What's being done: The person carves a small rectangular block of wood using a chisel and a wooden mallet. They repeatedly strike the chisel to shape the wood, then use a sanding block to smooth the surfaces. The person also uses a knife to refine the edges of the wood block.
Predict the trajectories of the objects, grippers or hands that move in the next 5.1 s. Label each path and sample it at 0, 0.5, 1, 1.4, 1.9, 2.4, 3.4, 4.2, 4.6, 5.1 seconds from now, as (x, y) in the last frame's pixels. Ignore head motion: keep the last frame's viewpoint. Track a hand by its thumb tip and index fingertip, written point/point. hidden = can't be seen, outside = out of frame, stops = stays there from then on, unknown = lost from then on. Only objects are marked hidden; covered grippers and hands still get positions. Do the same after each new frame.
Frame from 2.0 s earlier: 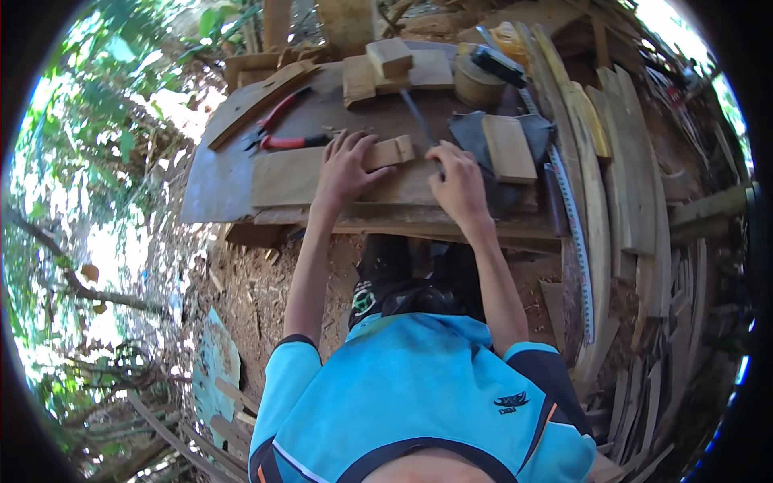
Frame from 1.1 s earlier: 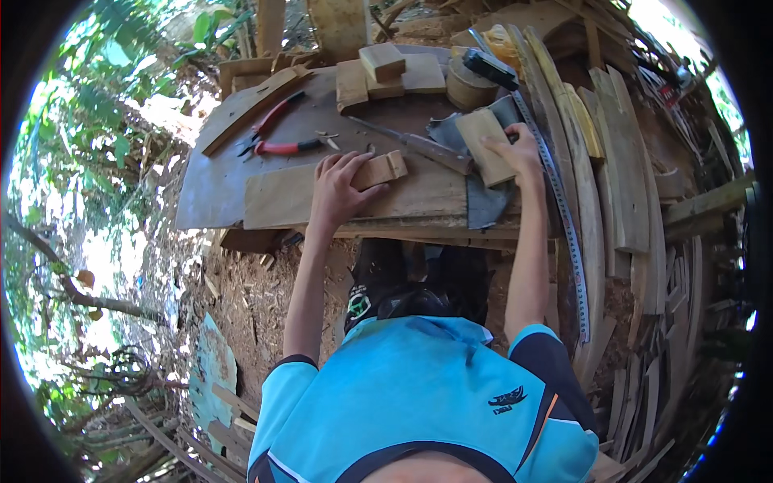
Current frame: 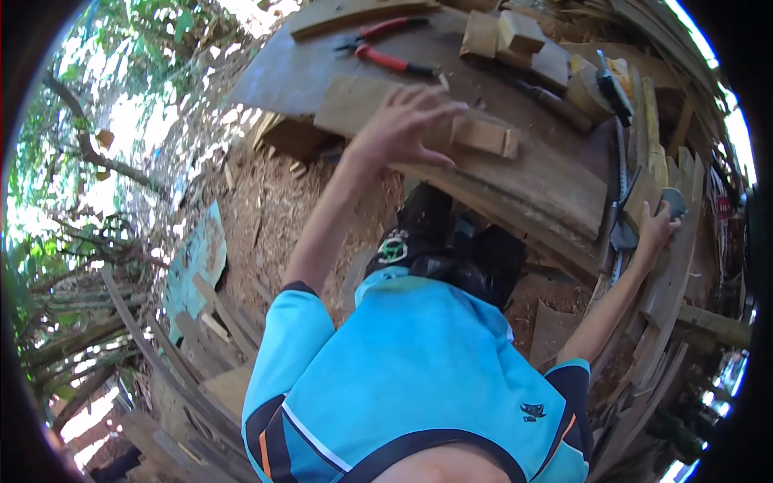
small notched wood block: (486, 136) (488, 137) (591, 115) (511, 140) (497, 144) (503, 149) (503, 149) (496, 164) (498, 158) (504, 162)
grey sandpaper sheet: (646, 215) (659, 218) (659, 218) (659, 218) (659, 218) (665, 213) (671, 197) (569, 171) (553, 157) (550, 166)
plain flat wood block: (641, 199) (645, 203) (645, 203) (645, 203) (645, 203) (643, 197) (623, 164) stops
long wide wooden plank: (473, 151) (459, 140) (474, 102) (467, 147) (458, 152) (460, 153) (486, 104) stops
left hand: (447, 166)/(462, 104) (342, 127)/(359, 99) (342, 61)/(350, 44) (322, 124)/(331, 101) (319, 133)/(328, 102) (319, 129)/(329, 98) (388, 134)/(405, 96) (484, 180)/(490, 143) (499, 178)/(508, 144) (501, 182)/(509, 147)
right hand: (647, 202)/(663, 202) (502, 159)/(512, 126) (617, 121)/(600, 124) (514, 165)/(527, 151) (492, 175)/(507, 157) (625, 200)/(657, 214) (637, 180)/(669, 197) (544, 181)/(554, 155) (513, 164)/(522, 146) (521, 191)/(526, 174)

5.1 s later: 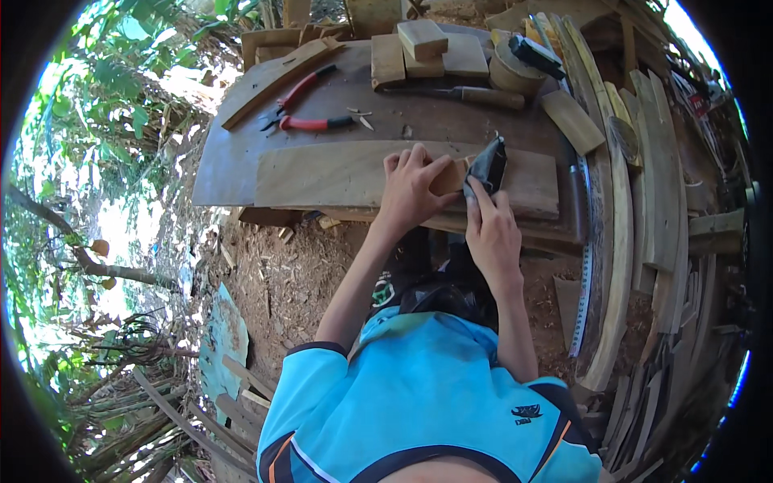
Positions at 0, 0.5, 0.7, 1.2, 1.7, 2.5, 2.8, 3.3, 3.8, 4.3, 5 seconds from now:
small notched wood block: (448, 178) (450, 173) (443, 170) (440, 140) (455, 156) (451, 171) (451, 171) (451, 171) (451, 171) (451, 171) (441, 156)
grey sandpaper sheet: (486, 169) (490, 194) (476, 216) (453, 204) (454, 210) (508, 155) (510, 147) (518, 141) (516, 135) (516, 141) (474, 141)
left hand: (453, 197)/(448, 160) (450, 191)/(440, 158) (442, 191)/(429, 153) (427, 157)/(421, 124) (440, 171)/(441, 136) (371, 347)/(353, 342) (390, 348)/(367, 345) (396, 347)/(372, 344) (393, 344)/(371, 342) (388, 341)/(368, 340) (449, 178)/(434, 137)
right hand: (472, 200)/(473, 180) (452, 214)/(468, 189) (423, 241)/(453, 207) (421, 247)/(437, 204) (420, 260)/(437, 208) (505, 183)/(514, 153) (503, 184)/(518, 152) (514, 179)/(528, 146) (510, 171)/(524, 139) (505, 172)/(512, 144) (470, 191)/(471, 160)

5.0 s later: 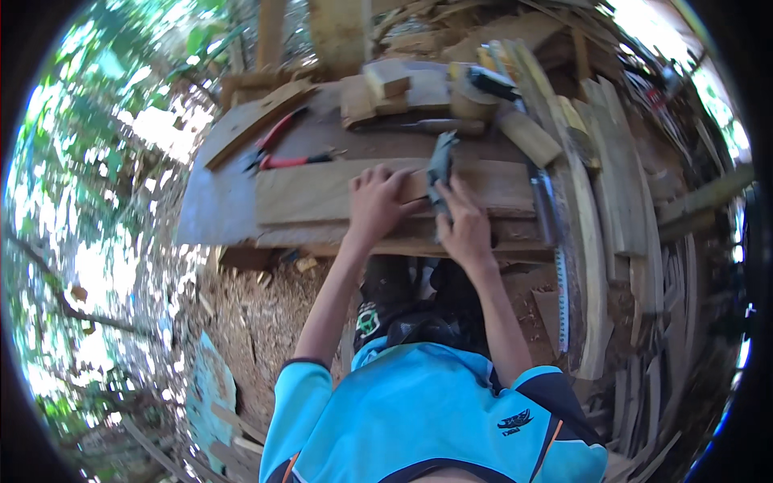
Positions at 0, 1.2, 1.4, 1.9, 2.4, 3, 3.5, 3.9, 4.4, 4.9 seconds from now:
small notched wood block: (413, 186) (420, 184) (418, 186) (403, 180) (393, 198) (397, 196) (394, 197) (399, 195) stops
grey sandpaper sheet: (442, 169) (554, 163) stops
round brown sanding disc: hidden hidden hidden (619, 130) (432, 181) (415, 162) (433, 191) (424, 160) (421, 157) (450, 222)
left hand: (422, 206)/(405, 169) (418, 207)/(400, 174) (419, 206)/(403, 174) (409, 191)/(389, 152) (405, 193)/(390, 187) (407, 193)/(397, 189) (407, 188)/(398, 187) (411, 190)/(401, 190) (411, 188)/(401, 190) (398, 190)/(389, 188)
right hand: (443, 216)/(441, 186) (575, 131)/(596, 113) (570, 157)/(576, 138) (607, 133)/(628, 132) (446, 181)/(450, 166) (423, 165)/(420, 150) (431, 178)/(424, 166) (427, 167)/(422, 156) (424, 159)/(419, 149) (451, 211)/(453, 199)

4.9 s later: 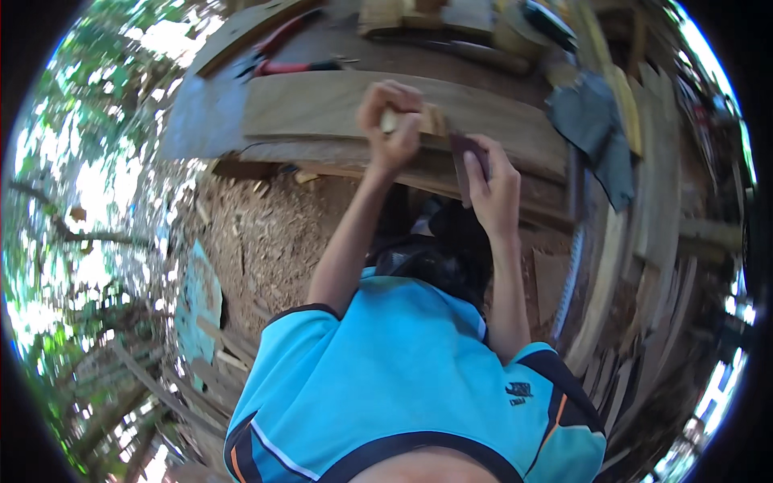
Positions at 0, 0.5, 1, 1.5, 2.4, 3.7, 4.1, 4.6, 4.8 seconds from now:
small notched wood block: (417, 121) (411, 122) (395, 113) (388, 102) (415, 118) (419, 124) (418, 123) (431, 131) (435, 129)
narrow chisel with light wooden handle: (473, 54) (473, 54) (473, 54) (473, 54) (473, 54) (469, 58) (544, 99) (580, 159) (566, 184)
round brown sanding disc: (467, 161) (481, 147) (453, 117) (455, 107) (483, 119) (565, 128) stops
left hand: (412, 112)/(401, 107) (403, 115)/(389, 108) (405, 102)/(395, 93) (390, 91)/(379, 85) (418, 137)/(401, 114) (420, 143)/(406, 105) (424, 136)/(410, 111) (427, 145)/(426, 119) (424, 149)/(426, 122)
right hand: (471, 149)/(477, 136) (452, 147)/(460, 124) (426, 124)/(430, 97) (427, 127)/(426, 104) (464, 133)/(463, 119) (495, 74)/(487, 50) (580, 98)/(590, 85) (619, 179)/(642, 182) (600, 216)/(627, 220)

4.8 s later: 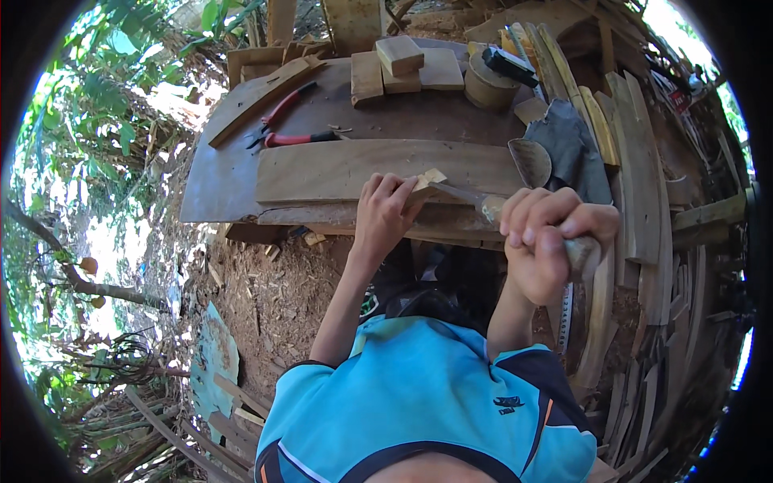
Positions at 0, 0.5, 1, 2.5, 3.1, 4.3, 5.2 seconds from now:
narrow chisel with light wooden handle: (495, 209) (474, 205) (452, 205) (471, 203) (469, 197) (502, 183) (489, 164)
left hand: (416, 203)/(415, 179) (417, 205)/(418, 181) (421, 207)/(423, 180) (419, 198)/(417, 177) (417, 202)/(417, 176) (411, 194)/(425, 168) (426, 192)/(432, 167)
right hand: (547, 226)/(576, 223) (504, 235)/(537, 229) (492, 243)/(526, 230) (520, 256)/(558, 236) (500, 247)/(534, 231) (485, 210)/(500, 191) (538, 223)/(564, 190)

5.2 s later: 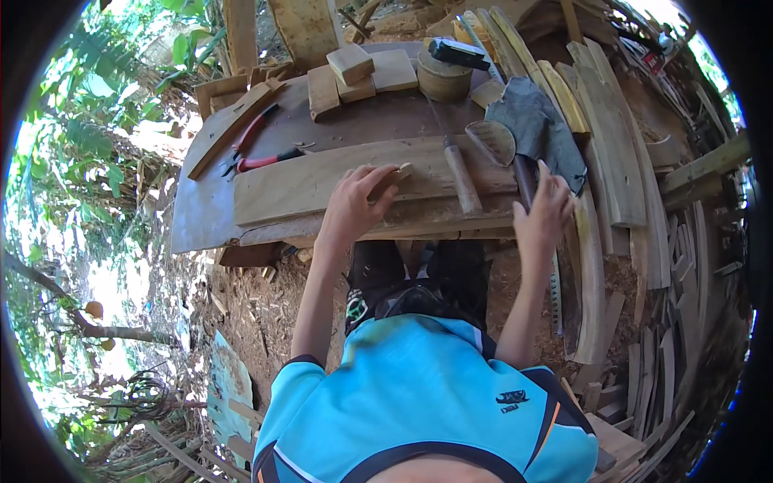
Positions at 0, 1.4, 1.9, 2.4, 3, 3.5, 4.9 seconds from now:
small notched wood block: (390, 179) (392, 192) (398, 192) (397, 192) (391, 190) (385, 190) (378, 192)
wide-bladed knife with dark wooden handle: (525, 179) (477, 146) (495, 189) (481, 195) (491, 202) (469, 183) (425, 175)
left hand: (392, 192)/(394, 167) (388, 203)/(384, 186) (388, 209)/(387, 197) (388, 210)/(383, 196) (385, 206)/(377, 193) (386, 200)/(376, 188) (378, 208)/(376, 175)
right hand: (514, 205)/(534, 167) (519, 124)/(521, 78) (506, 189)/(527, 171) (477, 202)/(506, 178) (518, 215)/(538, 195) (489, 188)/(501, 165) (440, 191)/(426, 169)

